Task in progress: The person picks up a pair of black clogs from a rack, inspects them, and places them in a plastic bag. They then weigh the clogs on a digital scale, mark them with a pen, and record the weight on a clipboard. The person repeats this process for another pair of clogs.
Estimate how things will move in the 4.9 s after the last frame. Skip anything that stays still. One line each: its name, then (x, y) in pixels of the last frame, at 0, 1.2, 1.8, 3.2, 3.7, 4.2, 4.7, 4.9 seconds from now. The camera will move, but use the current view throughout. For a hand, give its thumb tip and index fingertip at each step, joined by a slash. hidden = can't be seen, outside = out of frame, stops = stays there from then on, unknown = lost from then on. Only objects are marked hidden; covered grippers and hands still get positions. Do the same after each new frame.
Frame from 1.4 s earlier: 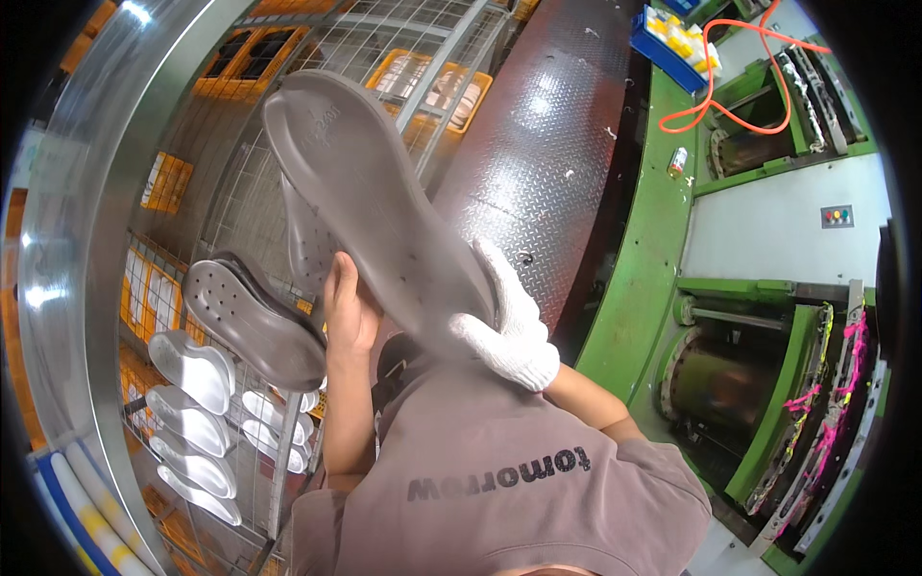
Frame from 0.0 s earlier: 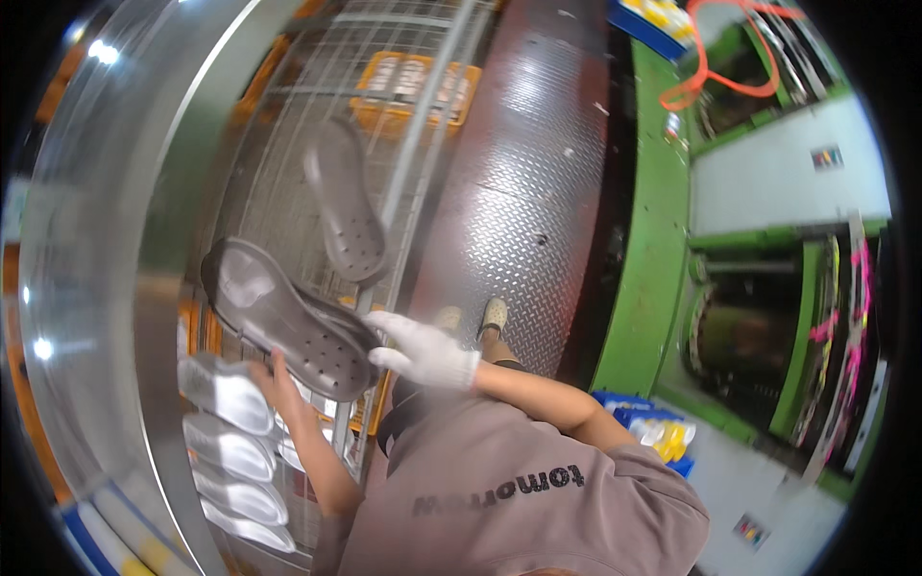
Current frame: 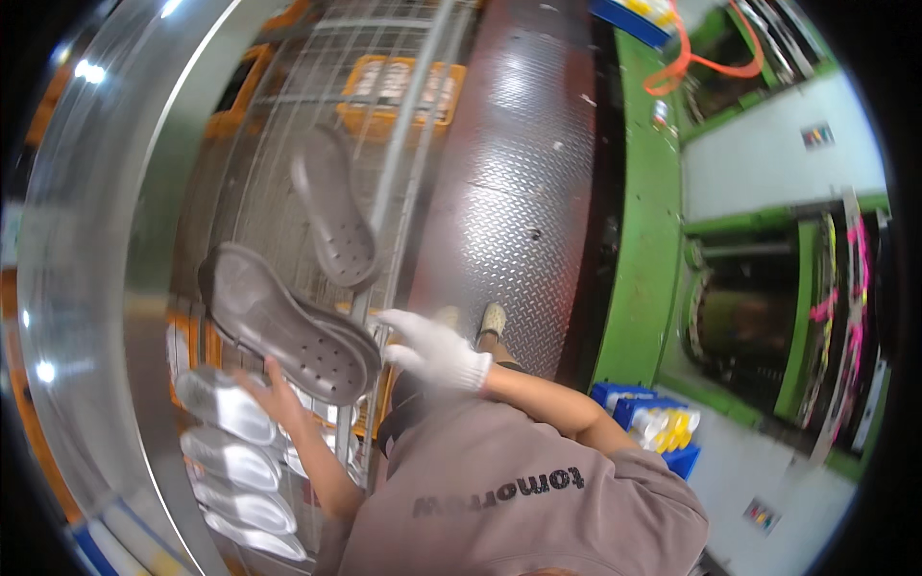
gray perforated clog sole: hidden hidden hidden (560, 574) (548, 485) (393, 263) (332, 209) (332, 209)
white work glove: (432, 351) outside outside outside (558, 543) (476, 340) (457, 342) (502, 413)
left hand: (264, 357)/(239, 365) (618, 534)/(615, 533) (600, 555)/(597, 552) outside (484, 568)/(485, 566) outside (415, 428)/(415, 412) (468, 375)/(463, 365)
right hand: (389, 353)/(384, 315) outside outside outside (564, 530)/(560, 505) (441, 330)/(440, 301) (432, 322)/(447, 295) (507, 384)/(498, 371)

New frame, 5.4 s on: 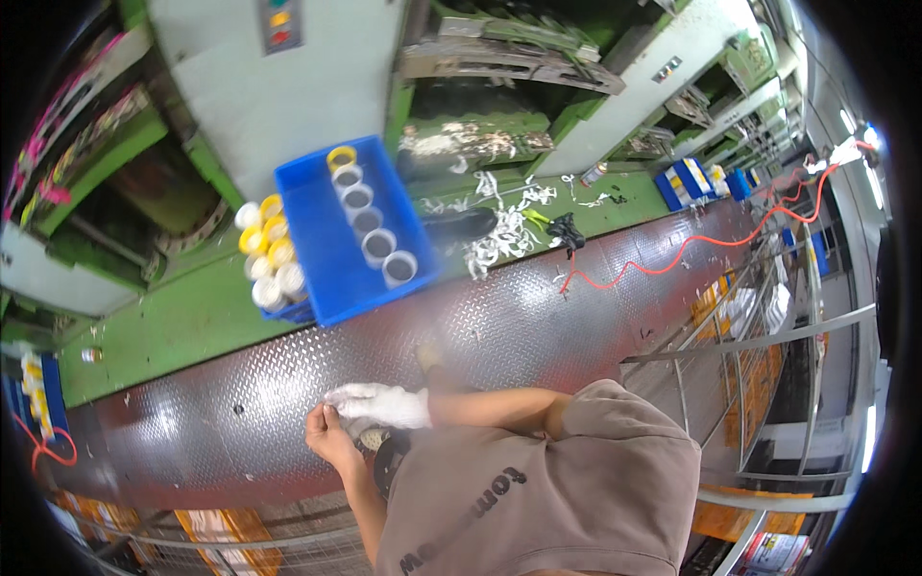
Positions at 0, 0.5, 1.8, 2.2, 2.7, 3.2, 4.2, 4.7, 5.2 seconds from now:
white work glove: (379, 405) (462, 308) hidden (380, 338) (364, 331) (361, 328) hidden hidden hidden
left hand: (327, 406)/(328, 401) (398, 311)/(400, 308) (350, 388)/(355, 396) (394, 280)/(377, 282) (388, 282)/(385, 280) (382, 280)/(380, 275) (372, 337)/(351, 325) (370, 348)/(349, 341) (374, 349)/(356, 343)
right hand: (341, 407)/(325, 400) (435, 295)/(412, 296) (371, 204)/(359, 204) (370, 204)/(364, 202) (377, 225)/(372, 223) (336, 171)/(336, 167) (345, 190)/(345, 185) (356, 183)/(353, 192) (362, 186)/(364, 191)

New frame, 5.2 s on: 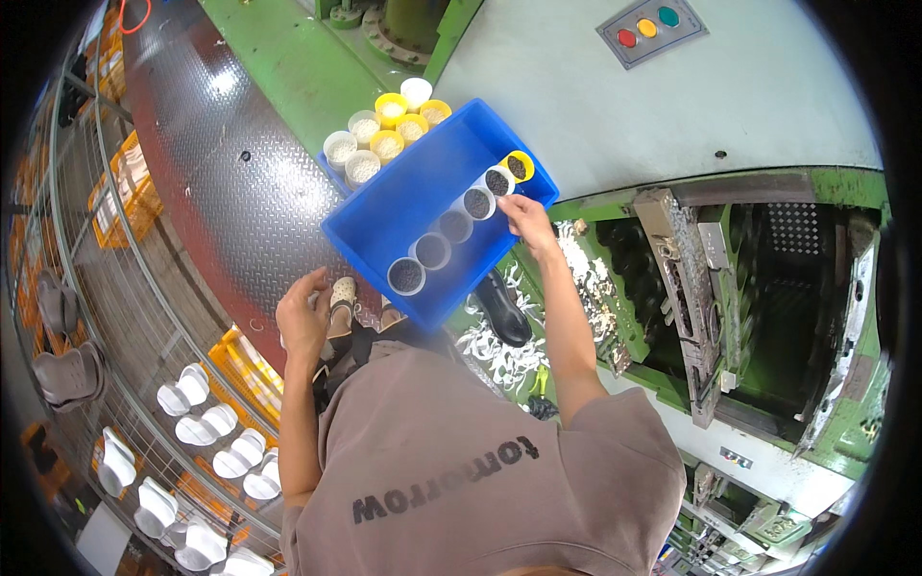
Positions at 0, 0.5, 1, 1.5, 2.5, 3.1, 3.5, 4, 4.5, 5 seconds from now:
white work glove: hidden hidden hidden (301, 304) (336, 263) (337, 261) (347, 273) (323, 298) (304, 319) (391, 396)
yellow cup of dark pellets: (517, 167) (517, 167) (517, 167) (517, 167) (530, 184) (542, 193) stops
white cup of dark pellets: (497, 181) (497, 181) (497, 181) (497, 181) (507, 200) (523, 210) stops
white cup of dark pellets: (477, 203) (477, 203) (477, 203) (477, 203) (490, 223) (502, 228) stops
translucent cup of dark pellets: (455, 226) (455, 226) (455, 226) (455, 226) (455, 226) (457, 227) (478, 252) stops
white cup of dark pellets: (431, 251) (431, 251) (432, 251) (431, 250) (431, 250) (431, 250) (453, 275) stops
white cup of dark pellets: (406, 275) (406, 275) (406, 275) (406, 275) (408, 283) (409, 279) (427, 299) stops
left hand: (325, 291)/(322, 270) (325, 291)/(323, 266) (318, 291)/(313, 269) (341, 272)/(339, 253) (407, 276)/(396, 270) (399, 268)/(392, 272) (422, 292)/(412, 288) (343, 300)/(331, 301) (345, 339)/(337, 332) (373, 421)/(371, 415)
right hand: (500, 202)/(496, 206) (452, 249)/(452, 250) (448, 246)/(448, 246) (509, 229)/(507, 221) (501, 218)/(508, 211) (446, 245)/(451, 239) (464, 269)/(472, 265) (488, 281)/(492, 283) (475, 436)/(476, 437) (490, 418)/(488, 418)

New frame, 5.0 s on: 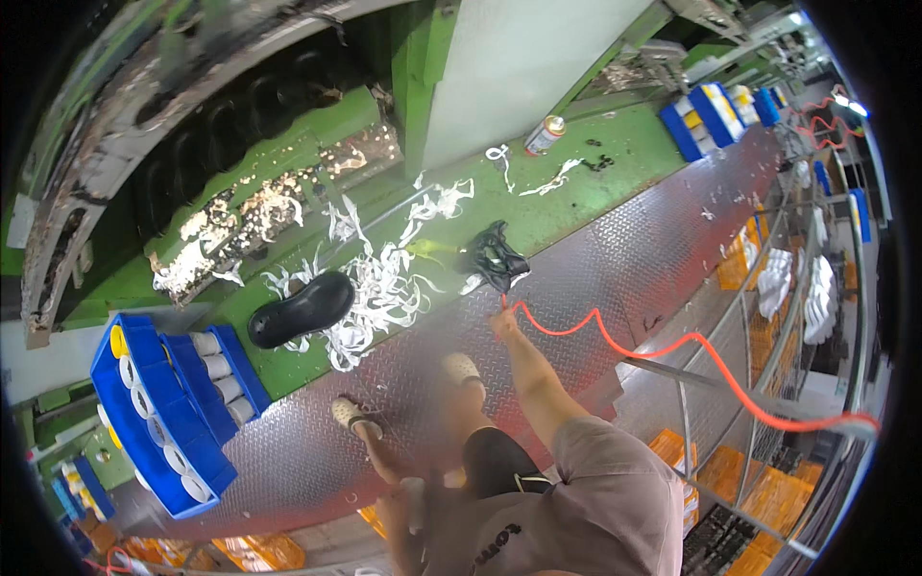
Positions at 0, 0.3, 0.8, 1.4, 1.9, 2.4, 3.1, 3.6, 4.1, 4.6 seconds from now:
yellow-green air gun with orange hose: (429, 249) (429, 249) (410, 274) (351, 356) outside hidden outside outside hidden hidden
white work glove: (336, 504) (388, 486) (520, 419) (458, 461) (369, 509) hidden hidden hidden (331, 504) (348, 495)
left hand: (404, 491)/(398, 490) (419, 482)/(410, 480) (476, 378)/(498, 367) (521, 502)/(506, 483) (445, 532)/(426, 510) (392, 561)/(375, 526) (365, 554)/(349, 527) (436, 564)/(426, 534) (408, 511)/(379, 476) (446, 506)/(422, 475)
right hand: (490, 315)/(492, 315) (493, 271)/(483, 274) (507, 488)/(499, 473) (350, 514)/(333, 443) unknown

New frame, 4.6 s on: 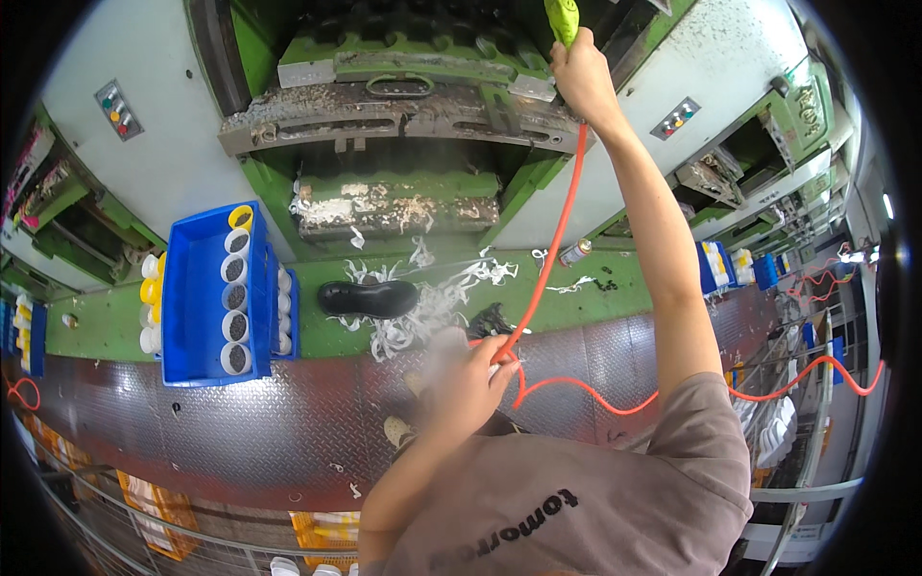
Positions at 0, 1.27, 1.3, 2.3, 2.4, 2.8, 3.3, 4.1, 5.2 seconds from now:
yellow-green air gun with orange hose: (563, 20) (596, 96) (596, 97) (565, 78) (544, 75) (523, 24) (524, 30) (519, 20) (420, 160)
white work glove: (447, 357) (463, 366) (466, 365) (458, 367) (457, 362) (439, 359) (417, 354) (433, 323) (368, 395)
left hand: (512, 368)/(505, 345) (530, 394)/(529, 380) (531, 396)/(530, 381) (526, 385)/(524, 358) (525, 385)/(524, 359) (505, 374)/(491, 341) (494, 369)/(478, 333) (517, 338)/(504, 303) (425, 373)/(409, 355)
right hand: (551, 48)/(568, 49) (601, 119)/(609, 120) (603, 118)/(611, 119) (561, 97)/(569, 103) (545, 95)/(551, 101) (523, 43)/(524, 46) (521, 47)/(518, 54) (519, 34)/(519, 43) (438, 178)/(427, 163)

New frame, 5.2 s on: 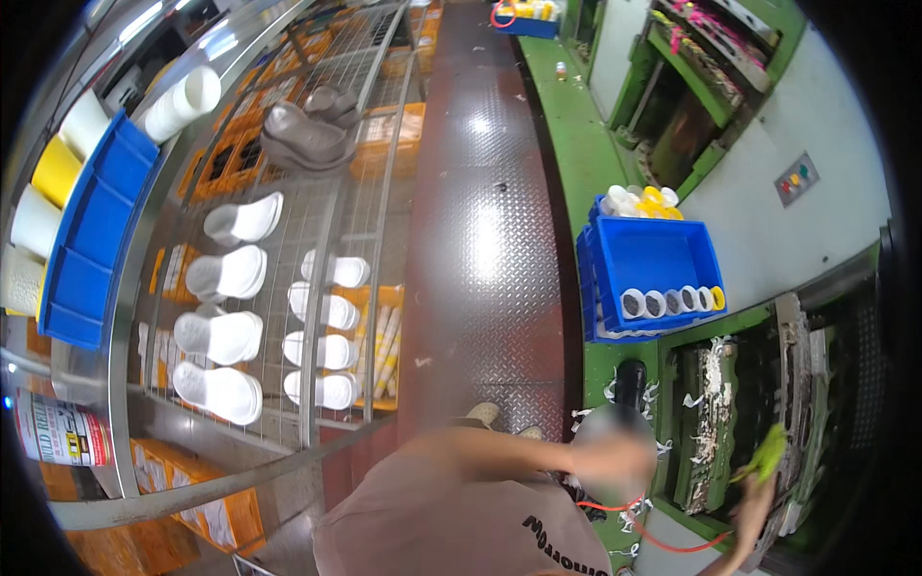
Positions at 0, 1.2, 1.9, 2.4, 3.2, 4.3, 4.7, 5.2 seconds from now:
white work glove: (612, 432) (597, 287) (649, 289) hidden hidden (453, 158) (452, 143) hidden
left hand: (632, 481)/(645, 467) (647, 347)/(651, 336) (680, 326)/(685, 315) (483, 287)/(480, 288) (603, 288)/(590, 293) (449, 182)/(430, 153) (446, 176)/(445, 137) (450, 145)/(454, 145)
right hand: (754, 471)/(761, 459) (673, 335)/(671, 337) (680, 304)/(680, 298) (674, 317)/(694, 325) (677, 330)/(672, 334) (469, 141)/(454, 157) (473, 128)/(453, 137) (478, 141)/(484, 124)

